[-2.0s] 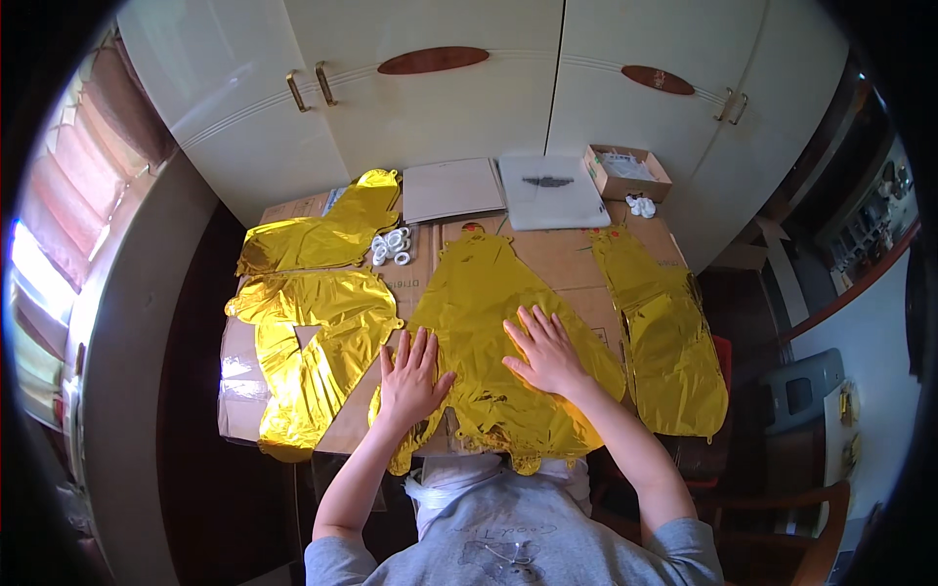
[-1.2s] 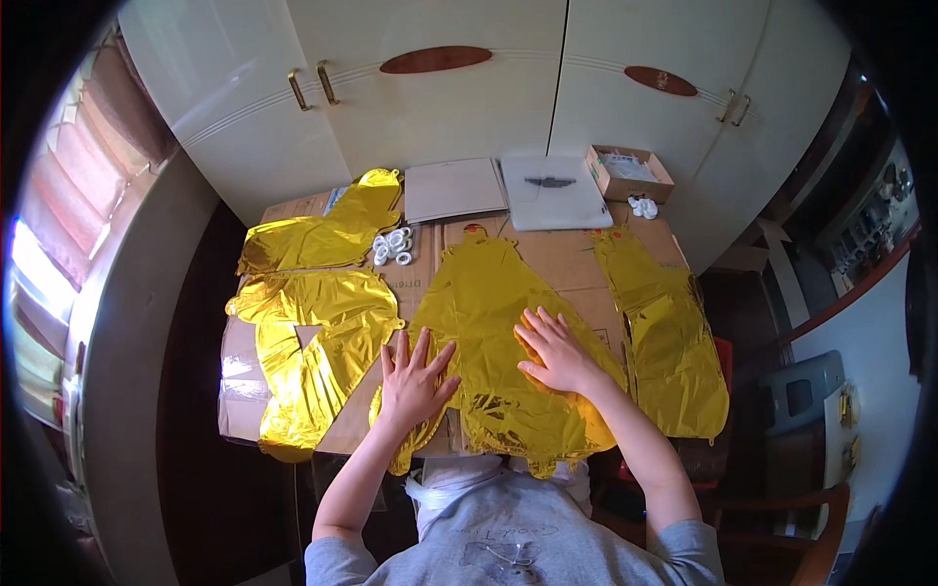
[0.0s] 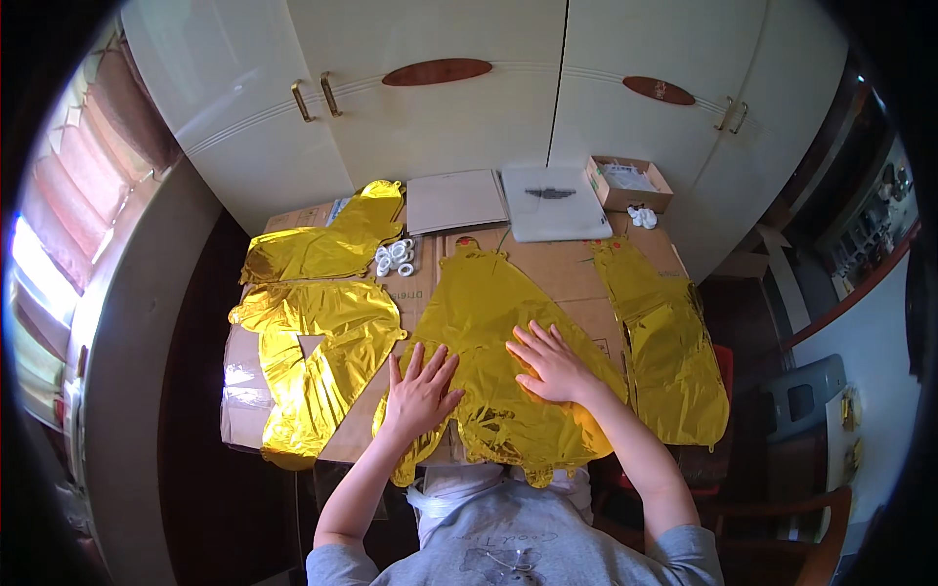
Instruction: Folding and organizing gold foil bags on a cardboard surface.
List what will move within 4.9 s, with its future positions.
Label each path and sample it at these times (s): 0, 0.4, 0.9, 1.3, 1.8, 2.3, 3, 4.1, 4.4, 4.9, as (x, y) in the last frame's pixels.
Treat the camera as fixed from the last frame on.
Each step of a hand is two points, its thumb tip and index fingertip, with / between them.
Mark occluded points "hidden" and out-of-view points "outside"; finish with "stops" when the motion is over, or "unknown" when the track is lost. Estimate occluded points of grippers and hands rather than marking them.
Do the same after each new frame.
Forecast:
right hand: (520, 378)/(511, 340) (521, 379)/(515, 341) (521, 380)/(517, 341) (521, 379)/(516, 341) (521, 380)/(517, 339) (520, 380)/(516, 341) (520, 376)/(518, 339) (552, 346)/(556, 317) (552, 354)/(535, 336) (526, 362)/(521, 338)

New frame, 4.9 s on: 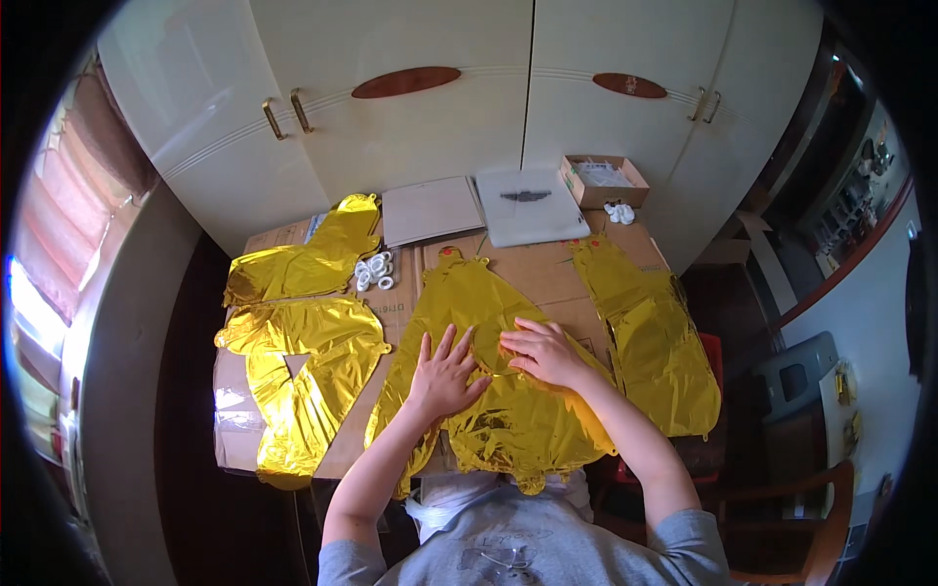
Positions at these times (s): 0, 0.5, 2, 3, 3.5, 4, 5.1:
right hand: (512, 367)/(505, 343) (510, 376)/(498, 316) (562, 464)/(559, 461) (506, 477)/(505, 468) (532, 437)/(531, 421) (529, 443)/(527, 418) (546, 449)/(534, 437)

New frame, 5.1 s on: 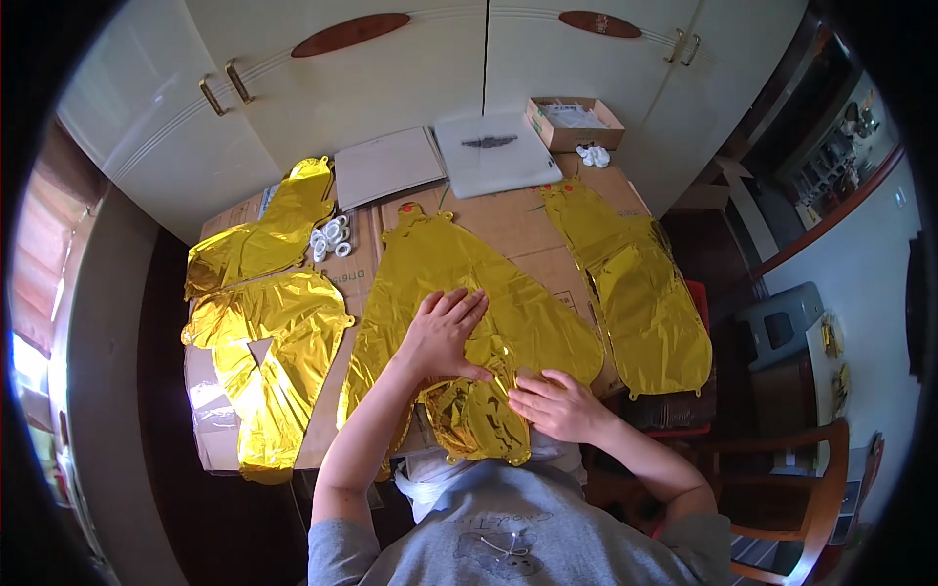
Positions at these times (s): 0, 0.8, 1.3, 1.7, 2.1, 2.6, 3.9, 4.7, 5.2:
right hand: (531, 414)/(517, 402) (531, 434)/(528, 429) (526, 409)/(520, 391) (518, 405)/(515, 382) (519, 402)/(506, 358) (535, 421)/(518, 410) (529, 426)/(516, 418) (530, 428)/(522, 420) (529, 434)/(528, 433)

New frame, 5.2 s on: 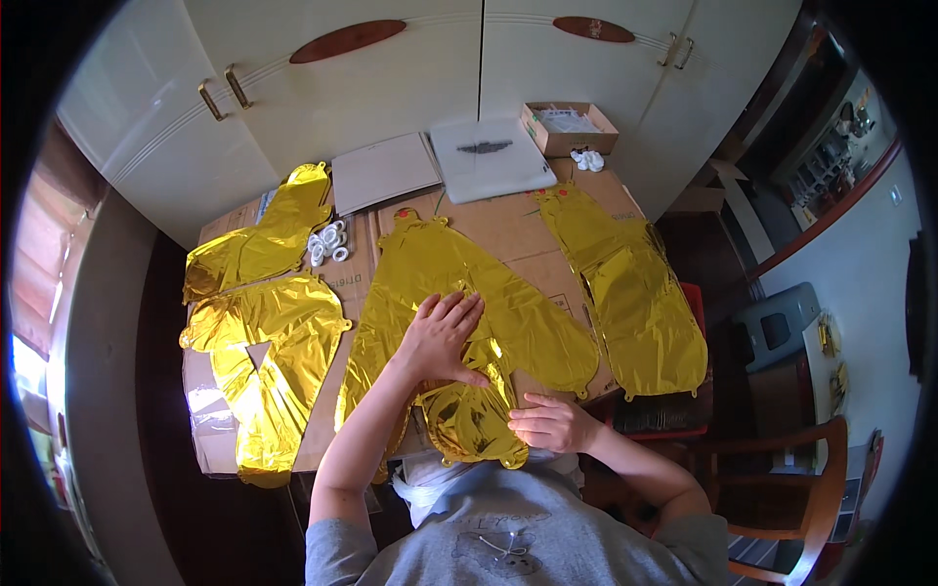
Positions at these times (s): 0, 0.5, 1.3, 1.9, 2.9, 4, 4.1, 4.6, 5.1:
large triangular gold foil balloon: (460, 338) (461, 338) (460, 338) (459, 341) (459, 348) (445, 353) stops
left hand: (484, 388)/(477, 300) (485, 385)/(477, 300) (485, 382)/(477, 298) (493, 390)/(485, 304) (477, 390)/(468, 307) (481, 281)/(477, 277) (481, 278)/(476, 274) (484, 269)/(468, 252) (476, 263)/(465, 239)
right hand: (525, 436)/(525, 435) (514, 417)/(512, 407) (508, 370)/(504, 325) (516, 385)/(512, 340) (564, 351)/(575, 306) (472, 404)/(445, 368) (473, 403)/(448, 365) (468, 414)/(434, 381) (464, 431)/(438, 402)

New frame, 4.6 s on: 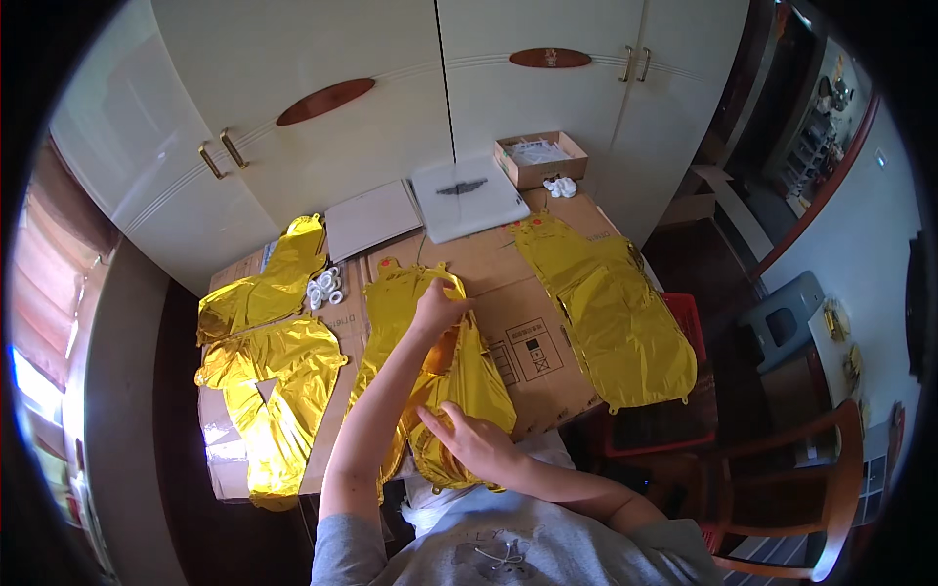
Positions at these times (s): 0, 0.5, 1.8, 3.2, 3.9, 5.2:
left hand: (467, 302)/(451, 288) (460, 297)/(449, 277) (413, 414)/(386, 375) (440, 376)/(427, 332) (436, 380)/(421, 336) (434, 345)/(428, 340)
right hand: (458, 436)/(421, 406) (453, 452)/(426, 425) (439, 392)/(427, 363) (487, 384)/(475, 348) (484, 389)/(478, 349) (486, 389)/(476, 367)

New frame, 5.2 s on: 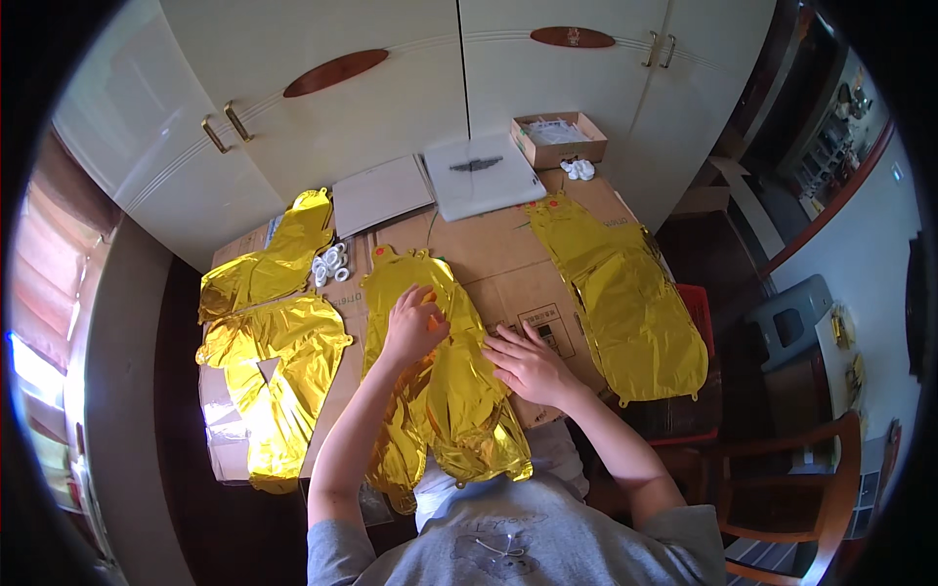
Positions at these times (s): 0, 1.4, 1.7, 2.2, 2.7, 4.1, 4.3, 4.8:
left hand: (442, 326)/(437, 321) (469, 324)/(459, 290) (464, 317)/(457, 292) (466, 316)/(454, 288) (470, 321)/(457, 284) (479, 341)/(454, 278) unknown
right hand: (495, 375)/(486, 350) (497, 379)/(492, 356) (498, 378)/(493, 355) (498, 376)/(494, 355) (476, 394)/(471, 357) (500, 352)/(490, 333) (492, 362)/(484, 344) (507, 388)/(496, 360)

